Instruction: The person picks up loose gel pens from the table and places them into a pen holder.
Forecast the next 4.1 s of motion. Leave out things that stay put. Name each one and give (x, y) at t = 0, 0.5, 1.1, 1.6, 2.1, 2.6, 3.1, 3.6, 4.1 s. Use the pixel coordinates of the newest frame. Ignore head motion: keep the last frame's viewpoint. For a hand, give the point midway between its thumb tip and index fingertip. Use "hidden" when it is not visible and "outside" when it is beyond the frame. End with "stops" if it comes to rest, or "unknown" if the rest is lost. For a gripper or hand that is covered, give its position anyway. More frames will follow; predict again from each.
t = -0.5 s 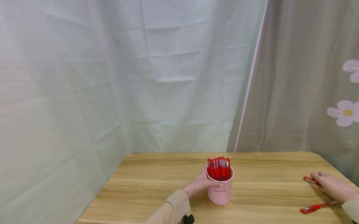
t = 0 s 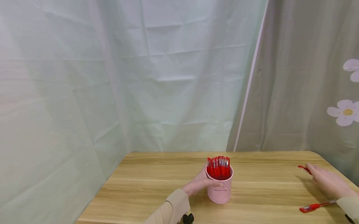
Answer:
red gel pen: (307, 170) (293, 165) (278, 162) (268, 161) (263, 161) (258, 160) (252, 158) (245, 155) (236, 152)
right hand: (306, 176) (291, 169) (274, 165) (261, 163) (254, 162) (250, 161) (244, 158) (236, 152) (228, 144)

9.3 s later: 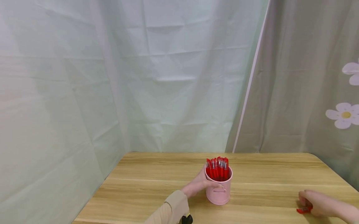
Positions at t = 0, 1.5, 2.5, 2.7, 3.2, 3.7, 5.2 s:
red gel pen: hidden (288, 189) (271, 178) (268, 175) (260, 171) (257, 170) (238, 159)

